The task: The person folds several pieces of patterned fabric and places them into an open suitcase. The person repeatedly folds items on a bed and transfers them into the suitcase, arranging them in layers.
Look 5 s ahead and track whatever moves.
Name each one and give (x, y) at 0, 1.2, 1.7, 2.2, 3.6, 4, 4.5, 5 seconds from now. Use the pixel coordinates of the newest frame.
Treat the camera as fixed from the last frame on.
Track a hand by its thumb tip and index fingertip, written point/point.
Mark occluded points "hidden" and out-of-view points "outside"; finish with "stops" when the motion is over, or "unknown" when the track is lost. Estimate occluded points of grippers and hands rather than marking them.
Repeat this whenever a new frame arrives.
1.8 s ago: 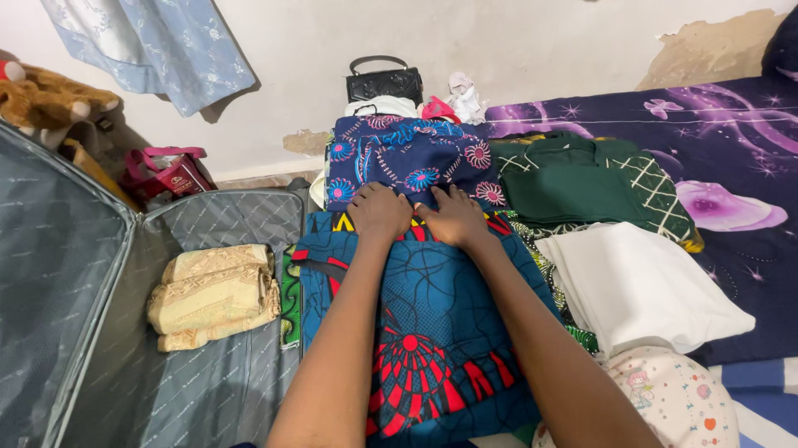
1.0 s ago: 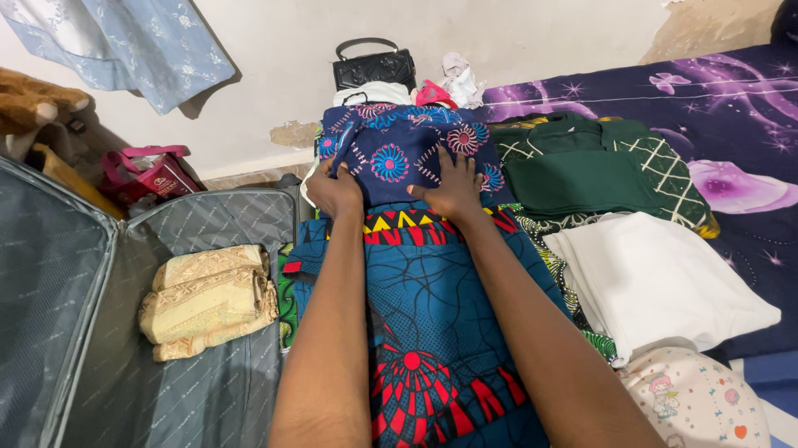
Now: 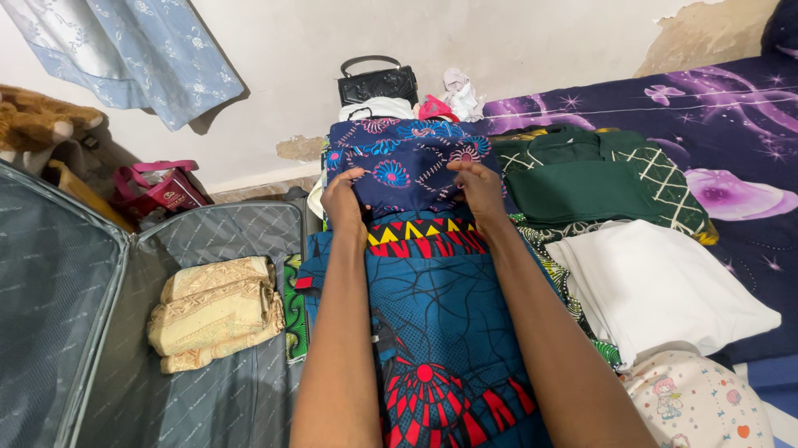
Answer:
left hand: (349, 184)/(360, 171) (347, 183)/(348, 188) (351, 190)/(347, 193) (417, 215)/(411, 190) (367, 184)/(344, 184) (356, 182)/(341, 187) (355, 184)/(333, 194) (381, 178)/(340, 183)
right hand: (458, 176)/(447, 164) (490, 167)/(486, 178) (485, 180)/(494, 172) (485, 175)/(473, 168) (473, 172)/(485, 170) (479, 175)/(498, 179) (475, 169)/(494, 162) (471, 171)/(482, 159)

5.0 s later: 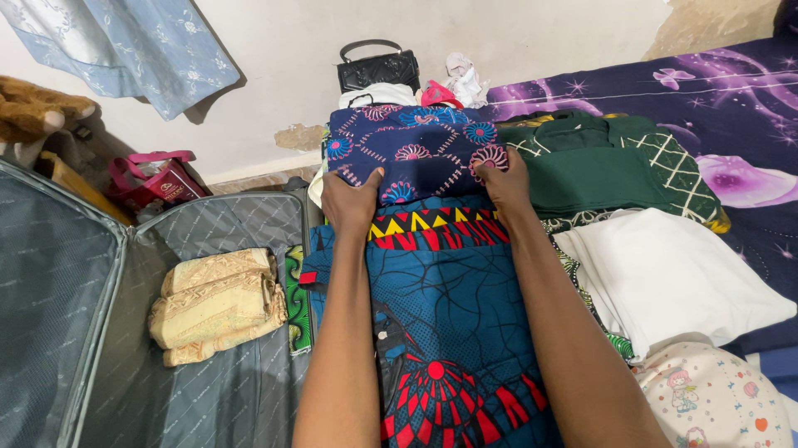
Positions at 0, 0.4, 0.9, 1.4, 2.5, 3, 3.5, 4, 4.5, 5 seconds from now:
navy fabric with pink and blue flower print: (415, 162) (412, 161) (417, 160) (427, 156) (412, 165) (289, 178) (150, 299) (190, 358) (208, 407) (224, 417)
left hand: (383, 173)/(340, 178) (358, 160)/(347, 156) (352, 152)/(351, 147) (365, 175)/(362, 163) (356, 162)/(355, 165) (201, 168)/(214, 172) (42, 307)/(61, 302) (124, 378)/(122, 365) (152, 411)/(150, 410) (167, 416)/(163, 416)
right hand: (474, 165)/(485, 153) (476, 148)/(477, 140) (488, 137)/(477, 134) (499, 140)/(491, 136) (479, 148)/(474, 141) (382, 151)/(379, 145) (246, 253)/(262, 236) (264, 321)/(274, 313) (263, 378)/(264, 381) (267, 392)/(270, 394)

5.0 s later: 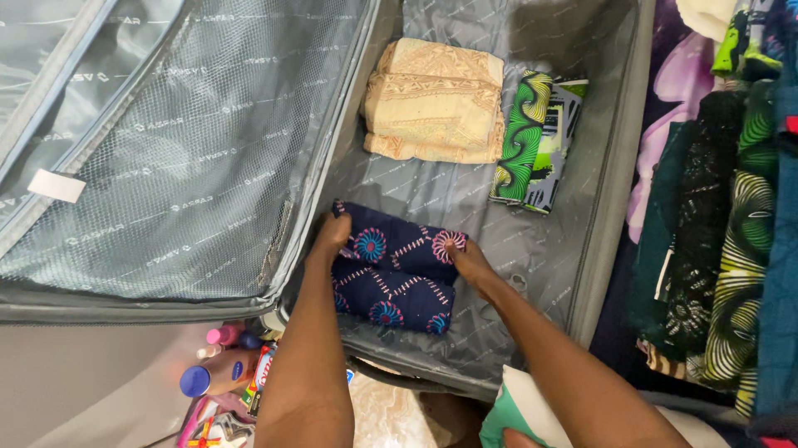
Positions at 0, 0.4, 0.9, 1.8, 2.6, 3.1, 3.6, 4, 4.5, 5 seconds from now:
navy fabric with pink and blue flower print: (399, 245) (393, 260) (400, 257) (399, 253) (399, 255) (391, 269) stops
left hand: (345, 217)/(335, 215) (342, 249)/(332, 244) (353, 243)/(342, 231) (409, 242)/(385, 227) (400, 248)/(364, 236) (431, 234)/(400, 207) (594, 115)/(583, 47) outside outside outside/(784, 37)
right hand: (446, 242)/(442, 245) (437, 264)/(435, 270) (446, 254)/(460, 251) (405, 298)/(427, 246) (410, 287)/(419, 254) (439, 291)/(456, 251) (736, 59)/outside outside outside outside

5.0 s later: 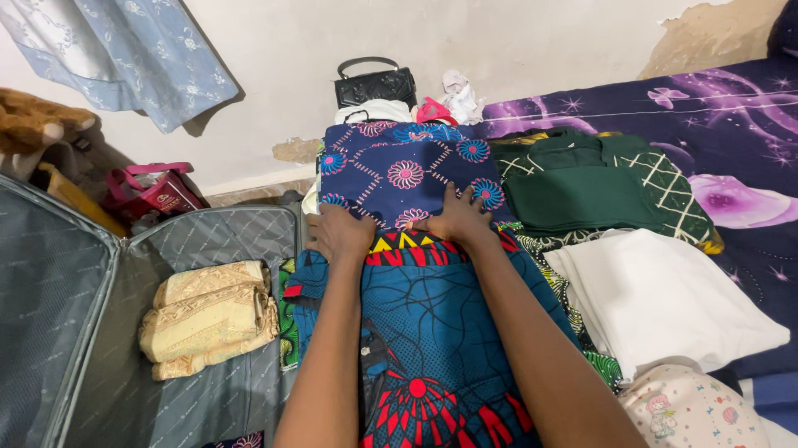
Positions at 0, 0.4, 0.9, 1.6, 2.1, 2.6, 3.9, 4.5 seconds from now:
left hand: (368, 221)/(325, 214) (347, 204)/(322, 199) (370, 230)/(363, 192) (353, 207)/(341, 193) (356, 200)/(342, 194) (351, 208)/(334, 199) (337, 189)/(324, 190) (353, 212)/(322, 191)
right hand: (411, 229)/(455, 183) (406, 234)/(431, 185) (416, 238)/(426, 187) (463, 205)/(463, 186) (485, 188)/(490, 181) (490, 189)/(489, 189) (491, 168)/(491, 170) (478, 184)/(492, 185)

